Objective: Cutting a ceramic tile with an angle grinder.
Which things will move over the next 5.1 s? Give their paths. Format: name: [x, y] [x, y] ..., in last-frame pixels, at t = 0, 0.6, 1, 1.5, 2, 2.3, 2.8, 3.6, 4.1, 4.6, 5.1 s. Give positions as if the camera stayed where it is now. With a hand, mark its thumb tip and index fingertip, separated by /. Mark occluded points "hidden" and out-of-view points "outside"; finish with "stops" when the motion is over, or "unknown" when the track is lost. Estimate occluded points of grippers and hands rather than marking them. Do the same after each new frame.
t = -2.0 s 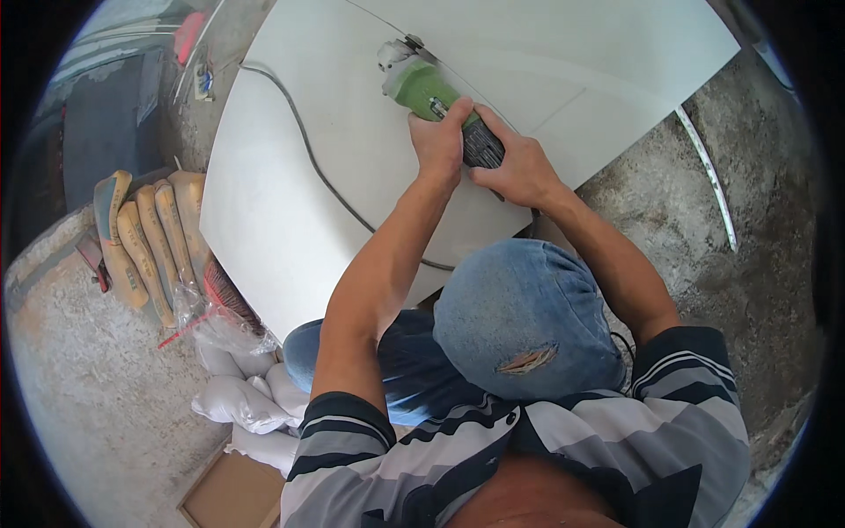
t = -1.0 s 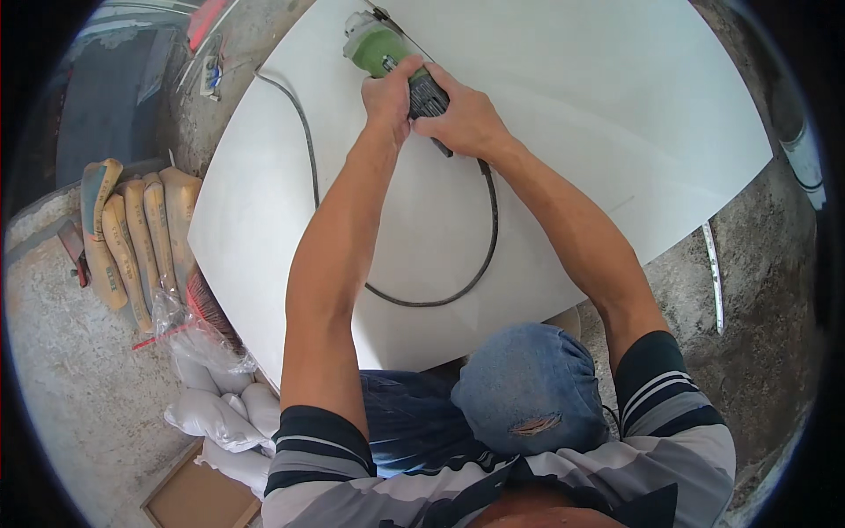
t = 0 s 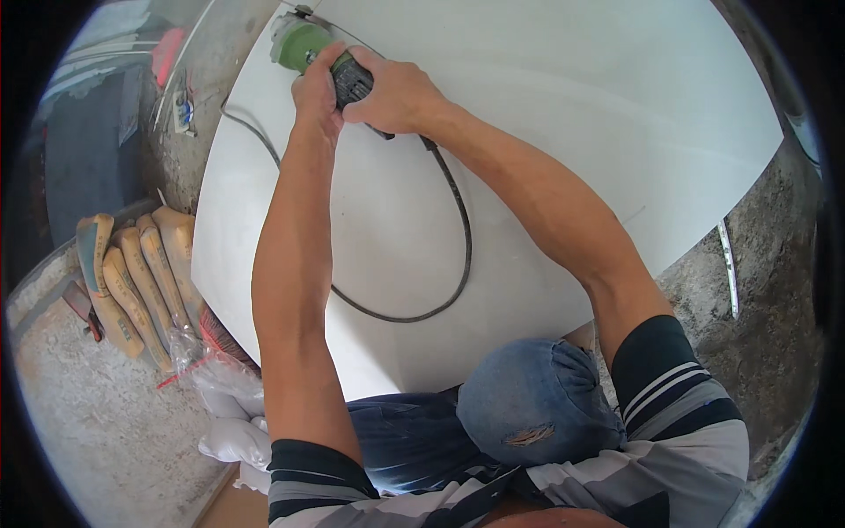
green angle grinder: [323, 62] [318, 65] [316, 66] [315, 68] [309, 65] [310, 67] [323, 75] [354, 104] [376, 122] [404, 145] [428, 170]
left hand: [338, 45]/[337, 54] [332, 53]/[336, 59] [330, 54]/[332, 60] [325, 62]/[331, 68] [317, 65]/[325, 72] [319, 67]/[327, 75] [333, 71]/[339, 79] [366, 96]/[368, 101] [392, 113]/[387, 116] [424, 139]/[410, 139] [448, 163]/[434, 160]
right hand: [356, 118]/[360, 55] [354, 124]/[355, 64] [345, 128]/[353, 66] [348, 132]/[353, 75] [341, 132]/[347, 74] [346, 135]/[351, 78] [355, 145]/[363, 80] [393, 182]/[398, 105] [418, 204]/[420, 123] [445, 231]/[448, 148] [468, 255]/[471, 172]

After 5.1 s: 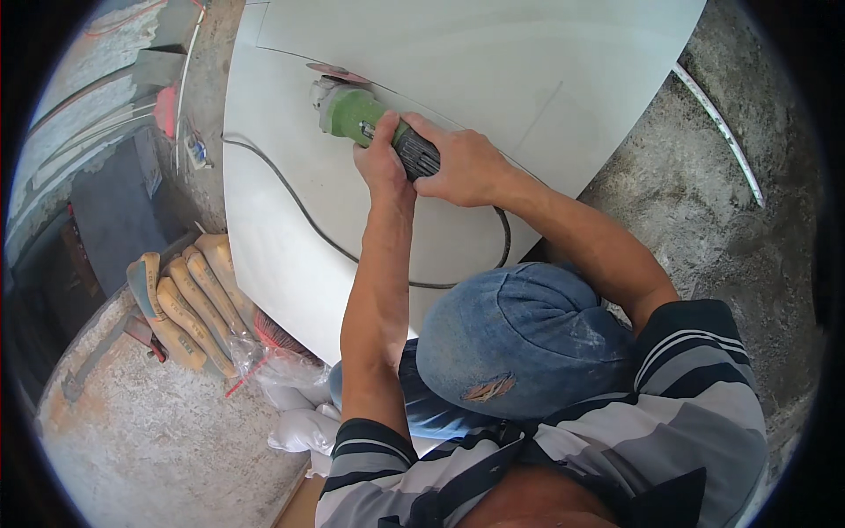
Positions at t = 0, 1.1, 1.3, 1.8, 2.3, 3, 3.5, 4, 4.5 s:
green angle grinder: [375, 124] [409, 144] [413, 148] [433, 156] [283, 112] [396, 132] [419, 145] [399, 136] [403, 137]
left hand: [392, 113]/[386, 116] [423, 132]/[413, 132] [433, 137]/[418, 136] [452, 147]/[430, 142] [287, 100]/[285, 91] [393, 118]/[388, 107] [428, 127]/[429, 123] [405, 112]/[408, 111] [409, 116]/[411, 116]
right hand: [426, 182]/[412, 113] [461, 208]/[446, 135] [468, 213]/[453, 139] [483, 224]/[472, 148] [367, 192]/[326, 101] [464, 204]/[434, 109] [477, 203]/[456, 131] [456, 192]/[432, 122] [456, 199]/[435, 128]

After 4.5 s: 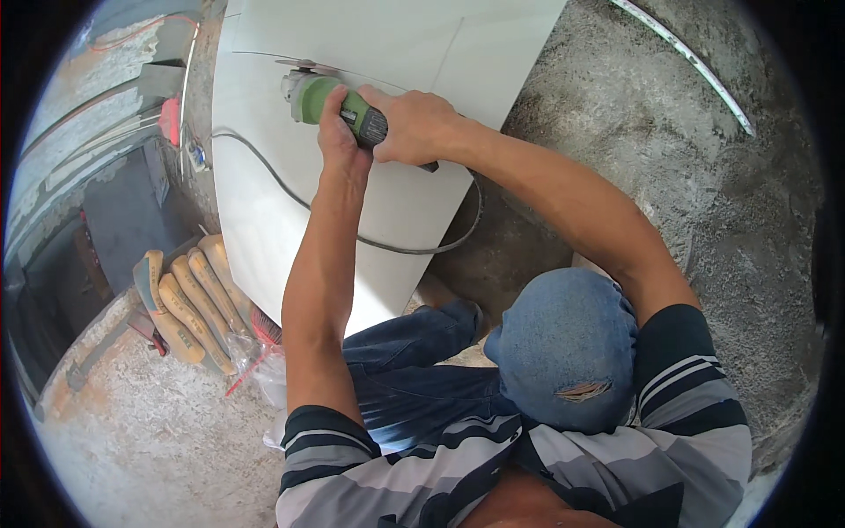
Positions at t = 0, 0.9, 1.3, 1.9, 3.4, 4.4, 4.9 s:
green angle grinder: [335, 104] [355, 113] [366, 116] [382, 123] [430, 146] [453, 153] [381, 117]
left hand: [341, 86]/[349, 89] [359, 94]/[368, 97] [371, 96]/[378, 99] [388, 103]/[393, 106] [438, 125]/[442, 129] [461, 134]/[463, 136] [386, 94]/[392, 97]
right hand: [386, 153]/[365, 92] [406, 167]/[388, 97] [419, 170]/[400, 101] [438, 178]/[416, 107] [489, 211]/[470, 134] [512, 219]/[491, 142] [434, 165]/[411, 103]

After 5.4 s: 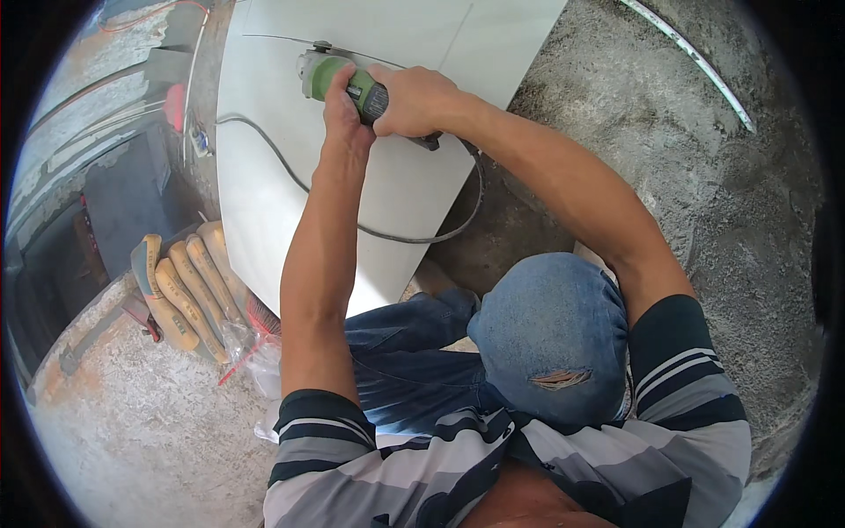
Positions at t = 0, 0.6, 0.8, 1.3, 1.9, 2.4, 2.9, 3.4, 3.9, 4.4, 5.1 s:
green angle grinder: [343, 83] [377, 96] [379, 97] [399, 109] [421, 118] [451, 127] [462, 128] [441, 121] [431, 123] [427, 119] [475, 93]
left hand: [352, 64]/[362, 68] [382, 78]/[388, 81] unknown
right hand: [389, 129]/[376, 72] [426, 149]/[409, 81] [426, 151]/[410, 83] [455, 164]/[434, 95] [475, 175]/[456, 105] [505, 195]/[487, 114] [520, 208]/[509, 119] [520, 69]/[522, 79] [511, 70]/[520, 81] [512, 73]/[521, 84] [540, 232]/[532, 146]

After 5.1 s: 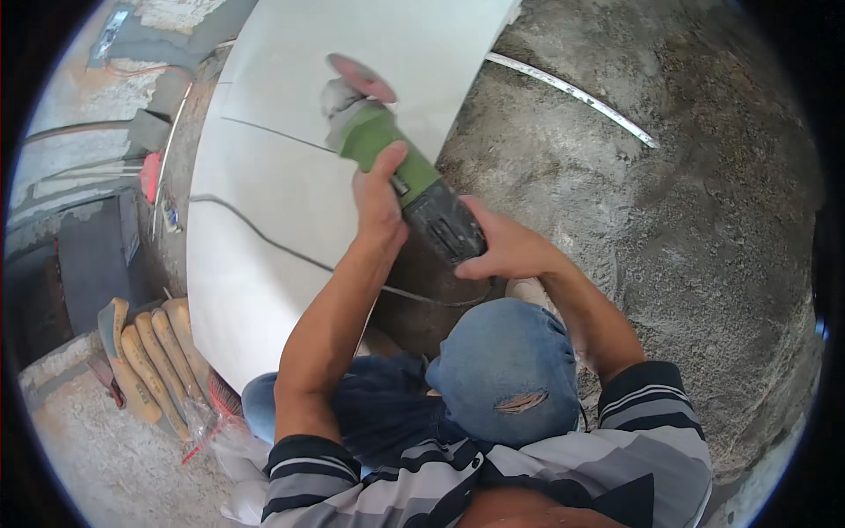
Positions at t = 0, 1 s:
green angle grinder: [400, 169] [481, 155]
left hand: [393, 145]/[399, 145] [495, 146]/[481, 131]
right hand: [460, 272]/[449, 208] [502, 268]/[506, 213]

